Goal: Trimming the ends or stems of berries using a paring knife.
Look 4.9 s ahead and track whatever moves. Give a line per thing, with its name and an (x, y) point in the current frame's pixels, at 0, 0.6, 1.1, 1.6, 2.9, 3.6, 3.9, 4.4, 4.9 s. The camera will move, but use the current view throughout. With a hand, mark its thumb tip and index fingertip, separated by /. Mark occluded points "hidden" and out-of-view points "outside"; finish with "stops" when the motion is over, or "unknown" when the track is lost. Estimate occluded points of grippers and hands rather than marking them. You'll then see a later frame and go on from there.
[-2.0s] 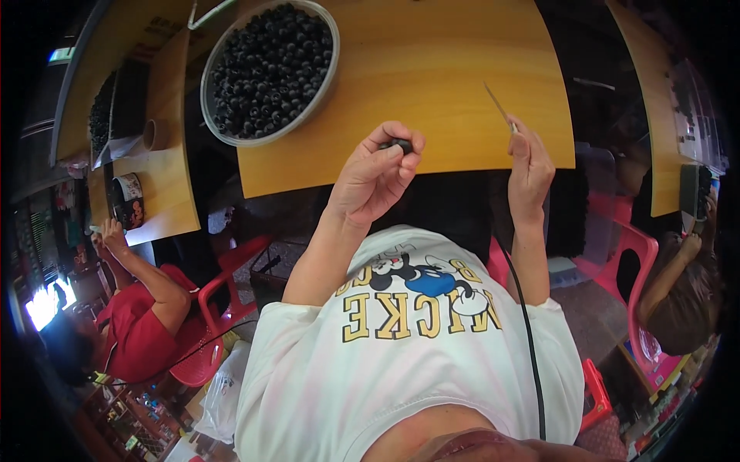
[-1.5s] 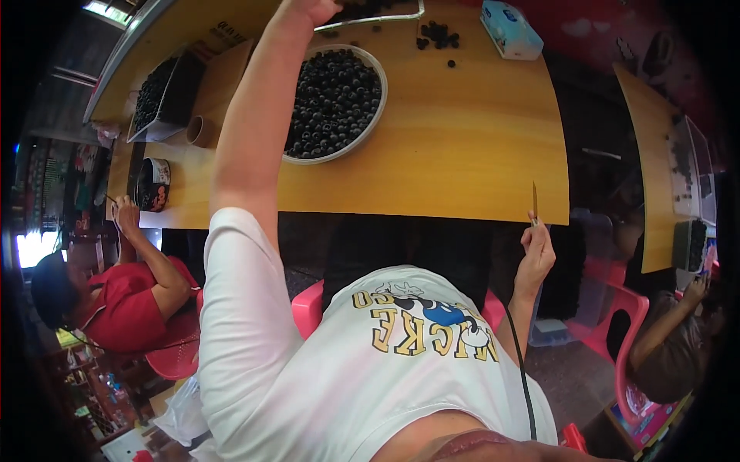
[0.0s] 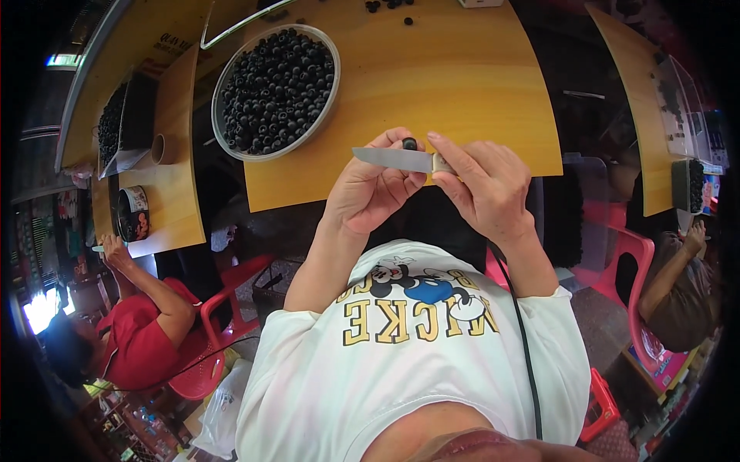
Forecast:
paring knife: (421, 162) (498, 115) (484, 123) (482, 130) (424, 167) (510, 111) (496, 116) (482, 125) (478, 130)
dark berry: (409, 143) (401, 163) hidden hidden hidden hidden hidden hidden hidden
dark berry: hidden hidden hidden hidden (411, 152) (400, 163) (375, 155) hidden hidden
left hand: (390, 138)/(403, 136) (391, 162)/(402, 152) (299, 82)/(307, 76) (311, 48)/(310, 38) (393, 145)/(403, 146) (387, 163)/(391, 161) (357, 146)/(376, 137) (300, 58)/(303, 48) (332, 81)/(341, 71)
right hand: (434, 173)/(435, 137) (495, 128)/(496, 109) (498, 136)/(491, 123) (497, 140)/(489, 126) (433, 181)/(436, 145) (505, 131)/(508, 113) (505, 129)/(503, 116) (495, 137)/(492, 123) (491, 140)/(488, 123)

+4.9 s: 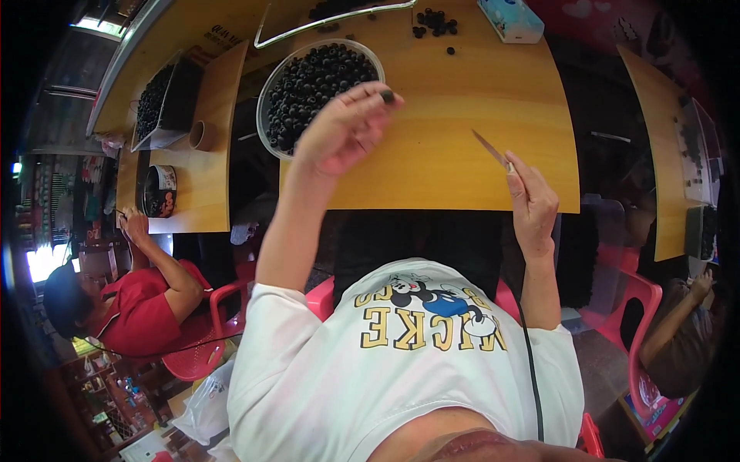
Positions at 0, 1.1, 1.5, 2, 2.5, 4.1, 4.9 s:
paring knife: (503, 161) (449, 197) (522, 148) (515, 157) (518, 159) (452, 192) (535, 151)
dark berry: (387, 97) (434, 180) (428, 174) hidden hidden hidden hidden
left hand: (377, 98)/(385, 90) (420, 184)/(419, 172) (416, 175)/(428, 164) outside (347, 70)/(343, 57) (426, 169)/(433, 175) (422, 179)/(432, 174)
right hand: (514, 171)/(514, 155) (472, 191)/(477, 165) (528, 162)/(531, 148) (526, 172)/(527, 158) (527, 173)/(526, 159) (459, 206)/(467, 173) (534, 165)/(538, 150)

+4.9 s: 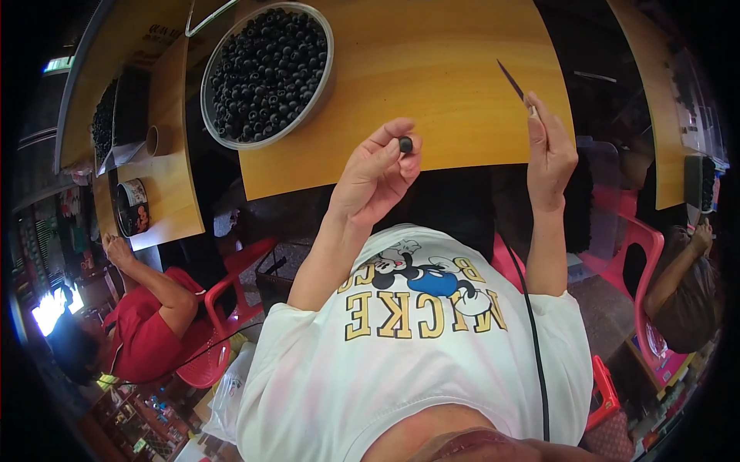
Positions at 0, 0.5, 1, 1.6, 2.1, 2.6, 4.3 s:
paring knife: (524, 98) (496, 107) (491, 111) (473, 115) (440, 151) (437, 156) (445, 167)
dark berry: hidden hidden hidden (393, 99) (429, 127) (430, 139) (434, 142)
left hand: (393, 145)/(405, 137) (281, 60)/(286, 54) (288, 59)/(289, 46) (375, 102)/(396, 92) (414, 119)/(439, 128) (415, 129)/(438, 143) (420, 138)/(430, 132)
right hand: (524, 115)/(527, 98) (508, 123)/(507, 108) (502, 125)/(503, 107) (486, 129)/(483, 109) (449, 165)/(458, 128) (447, 171)/(453, 134) (450, 167)/(455, 139)

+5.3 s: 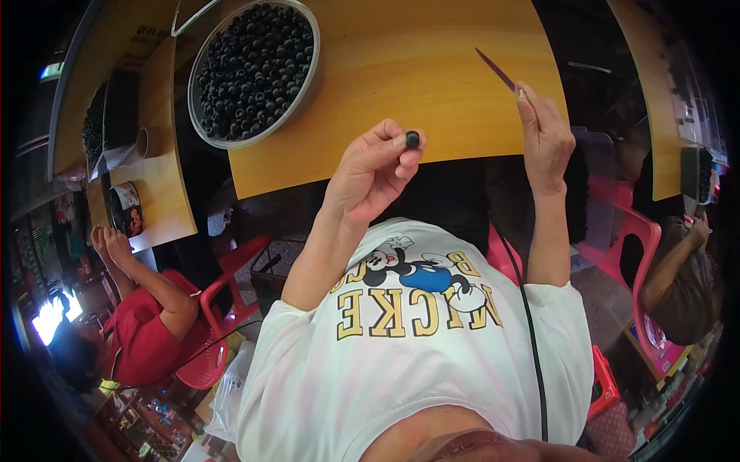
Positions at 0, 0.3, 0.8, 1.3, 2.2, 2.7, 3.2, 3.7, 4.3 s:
paring knife: (512, 87) (487, 97) (486, 104) (480, 108) (418, 163) (423, 172) (422, 155) (501, 93) (504, 112)
dark berry: (412, 140) (385, 127) hidden hidden hidden hidden hidden hidden hidden
dark berry: hidden hidden hidden (290, 44) (425, 135) (411, 134) (410, 138) (407, 149) hidden
left hand: (401, 142)/(399, 138) (370, 118)/(383, 110) (277, 51)/(272, 41) (275, 44)/(286, 39) (408, 143)/(415, 126) (397, 133)/(408, 122) (393, 133)/(404, 126) (392, 146)/(395, 138) (268, 14)/(283, 10)
right hand: (522, 99)/(524, 87) (501, 110)/(502, 100) (505, 119)/(504, 105) (495, 119)/(495, 106) (441, 149)/(436, 127) (430, 176)/(439, 144) (432, 167)/(443, 133) (503, 106)/(506, 97) (518, 124)/(516, 114)

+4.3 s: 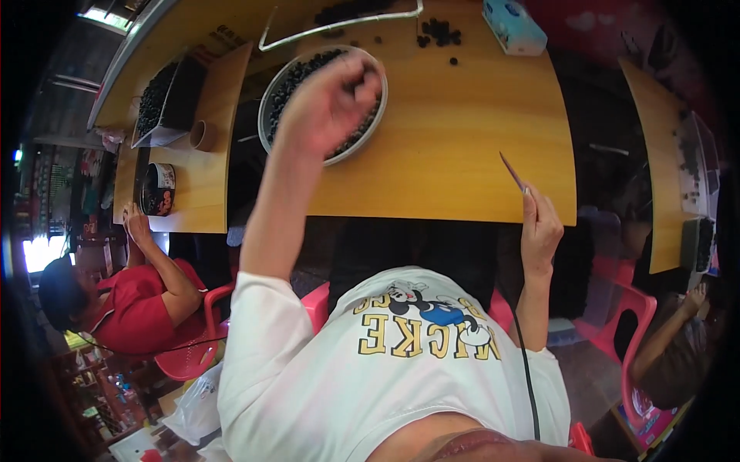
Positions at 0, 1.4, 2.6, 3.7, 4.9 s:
paring knife: (520, 184) (485, 177) (471, 181) (500, 176) (494, 174)
dark berry: hidden (417, 165) (430, 198) hidden hidden
left hand: (354, 63)/(366, 64) (407, 166)/(416, 156) (419, 194)/(427, 194) (334, 120)/(338, 107) (375, 144)/(389, 126)
right hand: (530, 195)/(530, 186) (498, 186)/(488, 178) (474, 210)/(479, 188) (508, 188)/(510, 176) (505, 186)/(502, 174)

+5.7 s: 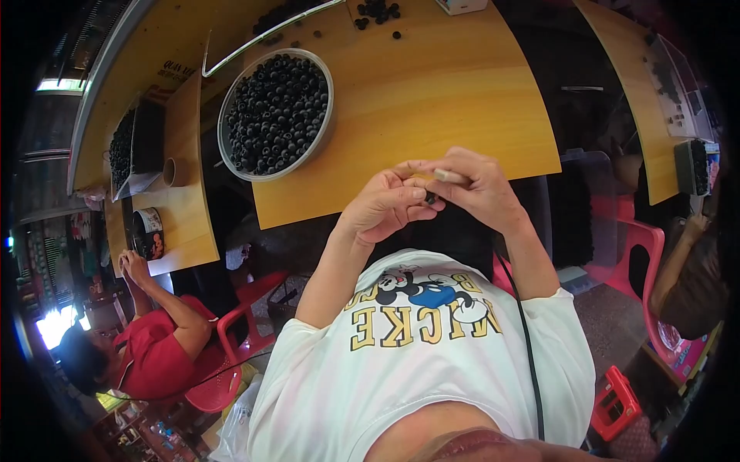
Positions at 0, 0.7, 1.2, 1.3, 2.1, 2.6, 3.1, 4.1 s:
paring knife: (442, 174) (419, 192) (422, 182) (422, 178) (425, 177) (481, 139) (477, 141) (471, 149)
dark berry: (429, 198) (417, 168) (411, 162) (411, 164) (411, 167) (408, 175) (369, 176) hidden
left hand: (419, 186)/(429, 167) (408, 166)/(414, 161) (400, 160)/(408, 156) (395, 164)/(408, 157) (398, 171)/(403, 162) (397, 177)/(406, 166) (353, 172)/(361, 164) (274, 123)/(273, 118)
right hand: (436, 183)/(429, 164) (433, 178)/(423, 161) (433, 193)/(433, 163) (433, 190)/(434, 161) (436, 186)/(438, 160) (487, 147)/(486, 133) (486, 149)/(484, 139) (482, 156)/(478, 145)

